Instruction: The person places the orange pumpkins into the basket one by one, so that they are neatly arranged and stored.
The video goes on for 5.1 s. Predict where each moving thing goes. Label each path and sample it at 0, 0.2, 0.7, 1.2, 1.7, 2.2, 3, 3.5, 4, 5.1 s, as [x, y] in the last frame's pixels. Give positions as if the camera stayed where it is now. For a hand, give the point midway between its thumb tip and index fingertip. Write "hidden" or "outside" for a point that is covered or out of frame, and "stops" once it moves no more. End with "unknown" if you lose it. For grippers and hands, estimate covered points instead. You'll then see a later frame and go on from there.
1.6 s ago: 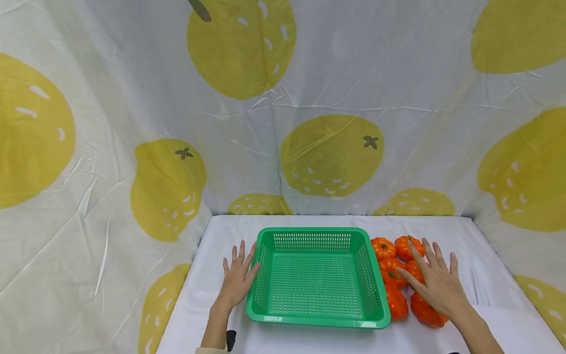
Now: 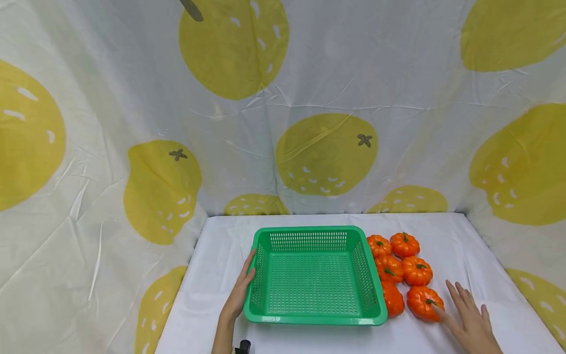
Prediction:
small orange pumpkin: [425, 304] [425, 304] [425, 304] [426, 304] [423, 284] [378, 248] [336, 238] [309, 245] [291, 251] [283, 261]
right hand: [449, 293] [445, 301] [435, 303] [436, 301] [435, 283] [387, 246] [344, 236] [317, 243] [298, 248] [291, 260]

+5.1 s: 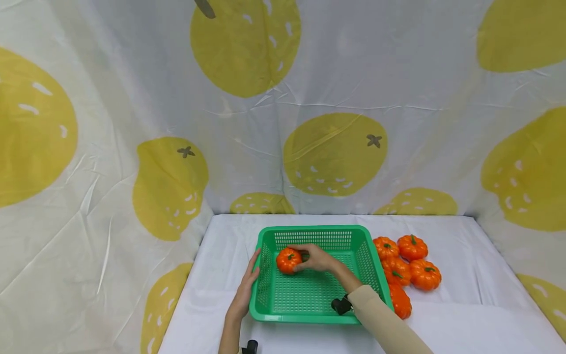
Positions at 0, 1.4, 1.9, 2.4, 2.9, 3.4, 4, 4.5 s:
small orange pumpkin: [425, 275] [425, 275] [425, 275] [425, 275] [425, 275] [430, 277] [431, 278] [425, 253]
right hand: [296, 260] [346, 238] [408, 250] [441, 276] [438, 276] [437, 279] [438, 279] [431, 254]

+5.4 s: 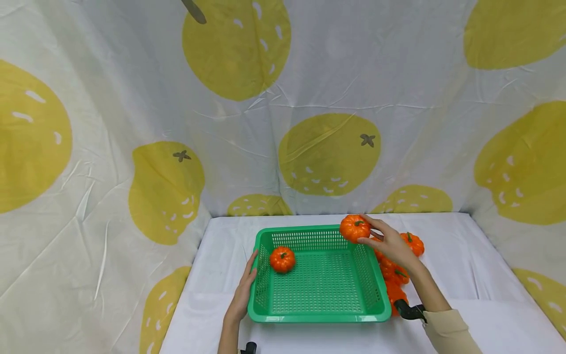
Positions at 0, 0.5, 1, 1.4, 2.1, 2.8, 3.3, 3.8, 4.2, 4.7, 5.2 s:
small orange pumpkin: [356, 229] [326, 232] [308, 244] [306, 248] [309, 259] stops
right hand: [366, 227] [336, 230] [316, 242] [313, 247] [316, 258] [316, 256] [338, 243] [380, 240] [410, 240] [422, 245] [417, 244]

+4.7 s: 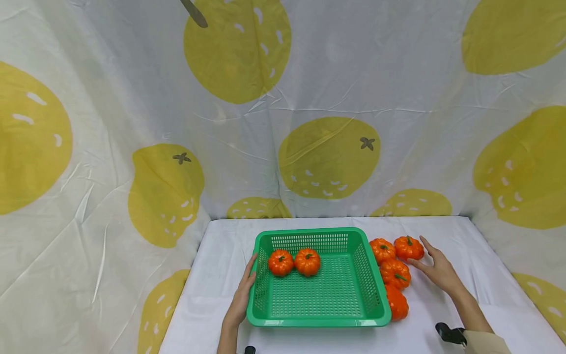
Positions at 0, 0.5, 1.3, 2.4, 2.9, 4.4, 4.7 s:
small orange pumpkin: [409, 249] [409, 248] [418, 261] [388, 231] [364, 234] [331, 252] [333, 256]
right hand: [422, 249] [417, 248] [429, 262] [399, 232] [373, 233] [338, 250] [339, 255]

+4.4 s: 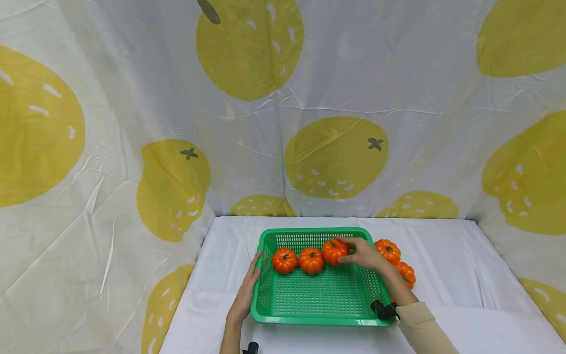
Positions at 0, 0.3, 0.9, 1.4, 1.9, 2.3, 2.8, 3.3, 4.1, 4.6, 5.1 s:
small orange pumpkin: [406, 274] [406, 274] [406, 274] [406, 274] [406, 274] [406, 274] [402, 274] [403, 274] [410, 279] [424, 291] [424, 292]
right hand: [342, 250] [344, 255] [347, 261] [347, 257] [396, 245] [411, 267] [407, 273] [406, 272] [415, 277] [429, 287] [436, 288]

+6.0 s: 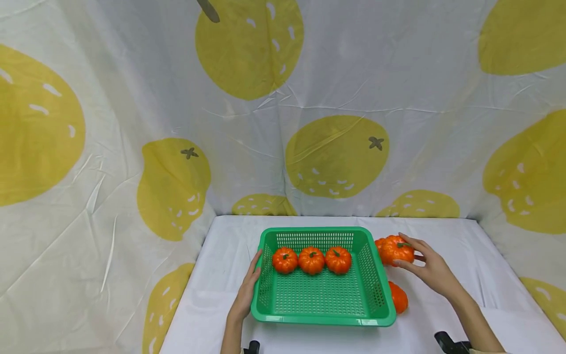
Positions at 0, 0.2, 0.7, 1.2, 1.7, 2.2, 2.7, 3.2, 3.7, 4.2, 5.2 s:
small orange pumpkin: [397, 252] [376, 244] [332, 247] [305, 261] [295, 280] [295, 291] [299, 291] [291, 293] stops
right hand: [404, 249] [382, 242] [337, 245] [309, 261] [297, 280] [297, 292] [302, 290] [295, 291] [302, 283] [364, 268] [396, 296]

